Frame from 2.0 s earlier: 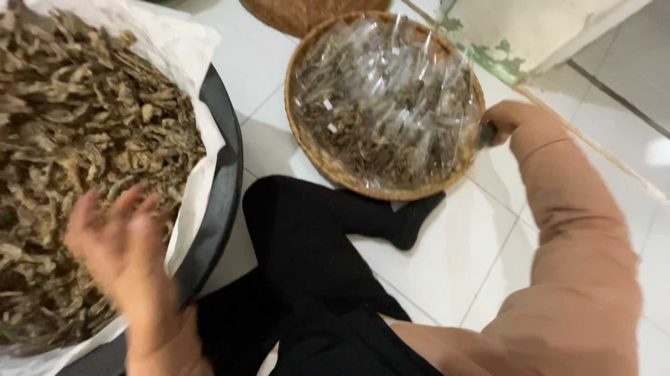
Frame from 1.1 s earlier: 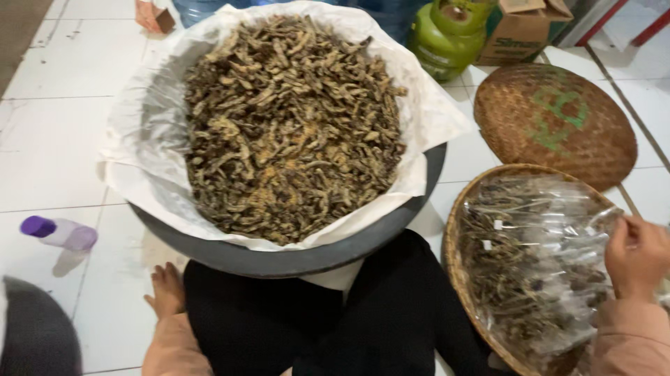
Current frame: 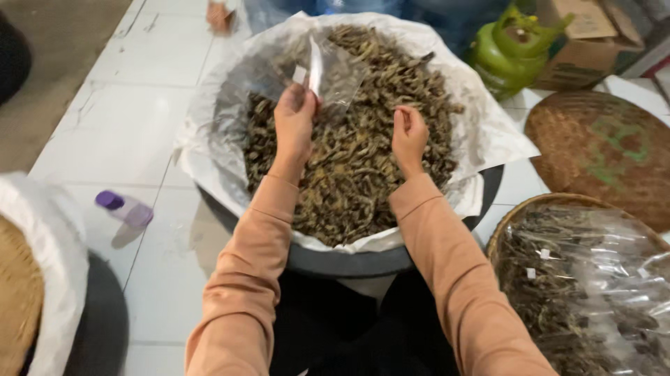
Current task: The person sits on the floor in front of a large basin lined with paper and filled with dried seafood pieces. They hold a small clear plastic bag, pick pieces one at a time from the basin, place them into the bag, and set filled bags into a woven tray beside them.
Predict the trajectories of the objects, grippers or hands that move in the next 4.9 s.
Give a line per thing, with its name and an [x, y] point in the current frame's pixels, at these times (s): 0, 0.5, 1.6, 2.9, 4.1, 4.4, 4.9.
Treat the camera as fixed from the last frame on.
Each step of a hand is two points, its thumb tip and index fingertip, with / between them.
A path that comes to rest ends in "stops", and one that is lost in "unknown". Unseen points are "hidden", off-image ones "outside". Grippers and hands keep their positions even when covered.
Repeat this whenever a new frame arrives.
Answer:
small clear plastic bag: [327, 75] [383, 144] [311, 92] [313, 124] [326, 130] [330, 138] [334, 131]
handful of dried seafood pieces: hidden hidden hidden hidden [386, 113] [372, 123] [338, 135]
left hand: [311, 87]/[314, 84] [371, 132]/[371, 132] [336, 120]/[325, 90] [267, 118]/[283, 117] [284, 129]/[302, 139] [295, 127]/[287, 147] [304, 133]/[329, 132]
right hand: [396, 108]/[396, 105] [428, 107]/[437, 94] [354, 127]/[349, 102] [420, 104]/[442, 105] [397, 138]/[396, 107] [392, 120]/[388, 115] [352, 118]/[357, 104]

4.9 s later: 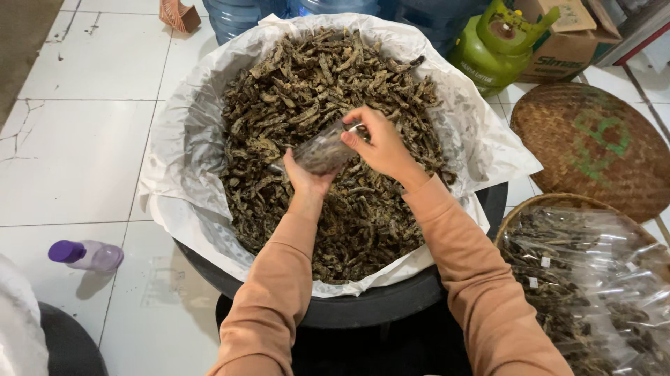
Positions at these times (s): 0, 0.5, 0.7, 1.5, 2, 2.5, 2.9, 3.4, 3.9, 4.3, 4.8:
small clear plastic bag: [322, 150] [294, 127] [305, 129] [318, 136] [317, 132] [365, 210] [354, 204] [341, 190] [338, 148] [237, 110] [290, 138]
handful of dried seafood pieces: hidden hidden hidden [408, 96] [365, 130] [349, 140] hidden hidden hidden hidden hidden
left hand: [287, 150]/[314, 146] [257, 157]/[282, 140] [266, 155]/[291, 139] [268, 149]/[298, 133] [259, 156]/[287, 137] [321, 141]/[339, 143] [331, 147]/[288, 144] [363, 254]/[380, 203] [332, 164]/[336, 152] [244, 125]/[240, 122] [281, 139]/[285, 134]
right hand: [342, 136]/[346, 121] [401, 114]/[434, 104] [363, 147]/[403, 120] [406, 117]/[409, 94] [369, 148]/[364, 125] [334, 145]/[340, 136] [396, 159]/[399, 142] [393, 166]/[396, 142] [401, 179]/[377, 147] [402, 182]/[371, 154] [392, 127]/[399, 101]

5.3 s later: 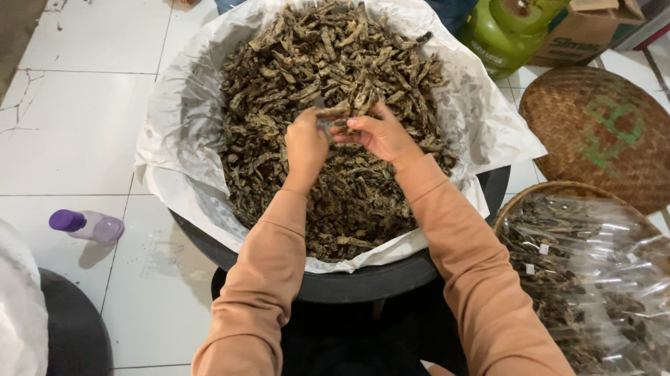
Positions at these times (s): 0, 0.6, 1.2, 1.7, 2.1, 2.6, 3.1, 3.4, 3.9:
small clear plastic bag: [327, 134] [330, 140] [322, 154] [317, 132] [316, 134] [330, 142] [327, 148] stops
handful of dried seafood pieces: [351, 107] [354, 98] [338, 115] hidden hidden hidden hidden hidden hidden
handful of dried seafood pieces: hidden hidden hidden hidden hidden [380, 83] [346, 123] [359, 104] hidden
left hand: [317, 124]/[320, 111] [324, 126]/[329, 108] [322, 130]/[314, 89] [298, 119]/[301, 99] [300, 127]/[299, 105] [324, 127]/[322, 102] [314, 123]/[320, 108] [313, 130]/[317, 98] [309, 128]/[319, 96]
right hand: [352, 120]/[343, 104] [341, 117]/[358, 89] [343, 139]/[340, 115] [357, 110]/[351, 98] [339, 158]/[313, 139] [368, 90]/[383, 75] [335, 135]/[338, 115] [349, 123]/[353, 89] [337, 123]/[336, 105]

